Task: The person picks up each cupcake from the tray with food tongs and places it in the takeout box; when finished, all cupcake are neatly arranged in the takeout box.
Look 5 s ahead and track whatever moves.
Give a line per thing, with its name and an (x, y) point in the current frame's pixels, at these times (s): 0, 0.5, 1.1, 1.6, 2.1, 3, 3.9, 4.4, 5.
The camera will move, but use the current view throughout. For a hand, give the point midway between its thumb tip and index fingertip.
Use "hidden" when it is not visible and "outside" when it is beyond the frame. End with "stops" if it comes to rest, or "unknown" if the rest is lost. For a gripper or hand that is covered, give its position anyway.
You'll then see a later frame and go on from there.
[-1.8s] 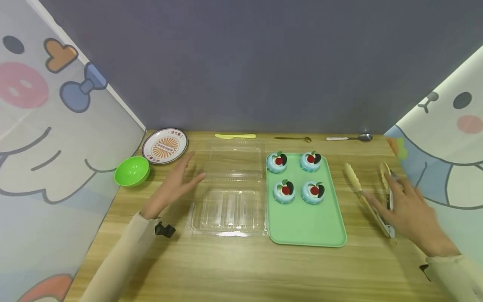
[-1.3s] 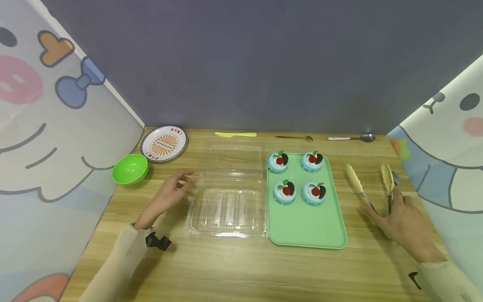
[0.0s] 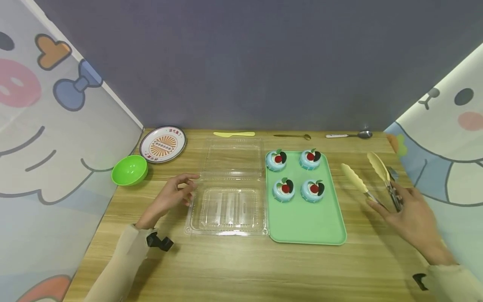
yellow-tipped food tongs: (380, 195) (370, 204) (352, 209) (349, 207) (349, 206) (326, 178) (247, 191) stops
blue cupcake with cherry: (312, 190) (312, 190) (312, 190) (311, 189) (311, 189) (285, 163) (214, 193) stops
right hand: (388, 195) (376, 206) (358, 215) (353, 212) (354, 210) (330, 183) (245, 197) stops

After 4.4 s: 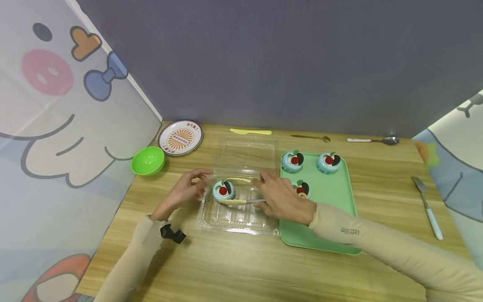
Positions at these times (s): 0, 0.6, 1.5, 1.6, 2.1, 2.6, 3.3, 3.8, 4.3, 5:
yellow-tipped food tongs: (255, 191) (256, 191) (283, 181) (296, 178) (369, 181) (362, 181) (362, 186) (363, 186) (366, 184) (315, 192)
blue cupcake with cherry: (328, 163) (328, 163) (328, 163) (328, 163) (328, 163) (328, 163) (330, 169) (330, 170) (331, 163) (275, 180)
right hand: (254, 198) (254, 198) (284, 187) (298, 183) (372, 185) (367, 184) (368, 190) (370, 192) (376, 191) (320, 199)

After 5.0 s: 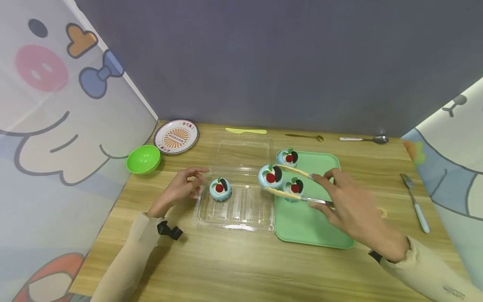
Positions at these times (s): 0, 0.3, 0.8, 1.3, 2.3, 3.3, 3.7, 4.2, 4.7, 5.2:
yellow-tipped food tongs: (309, 188) (287, 196) (267, 204) (258, 204) (261, 203) (328, 186) (336, 200) (327, 199) (329, 201) (331, 196)
blue cupcake with cherry: (270, 177) (252, 192) (235, 207) (228, 209) stops
right hand: (314, 194) (291, 203) (270, 209) (261, 210) (264, 208) (332, 192) (343, 206) (334, 205) (336, 208) (338, 202)

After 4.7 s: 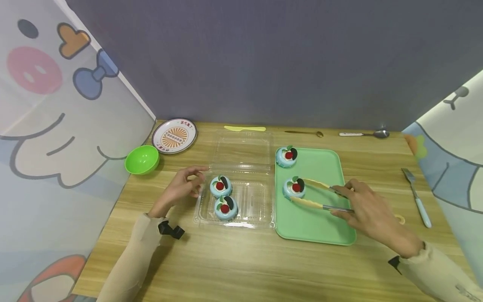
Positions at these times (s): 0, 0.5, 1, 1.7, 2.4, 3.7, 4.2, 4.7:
yellow-tipped food tongs: (329, 198) (331, 193) (314, 181) (276, 188) (272, 187) (278, 187) (291, 181) (322, 161)
blue cupcake with cherry: (294, 188) (295, 182) (275, 170) (245, 187) stops
right hand: (336, 205) (338, 199) (320, 188) (279, 194) (276, 194) (282, 192) (294, 186) (327, 165)

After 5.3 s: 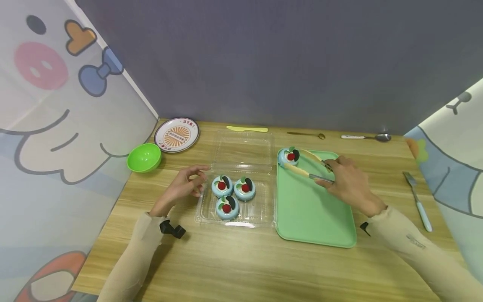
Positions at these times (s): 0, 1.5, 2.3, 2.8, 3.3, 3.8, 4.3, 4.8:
yellow-tipped food tongs: (318, 170) (325, 175) (311, 185) (292, 202) (286, 204) (282, 203) (282, 202) (289, 199)
blue cupcake with cherry: (288, 158) (298, 161) (275, 173) (256, 200) (254, 206) stops
right hand: (325, 175) (330, 179) (316, 192) (296, 209) (291, 210) (289, 210) (288, 209) (294, 206)

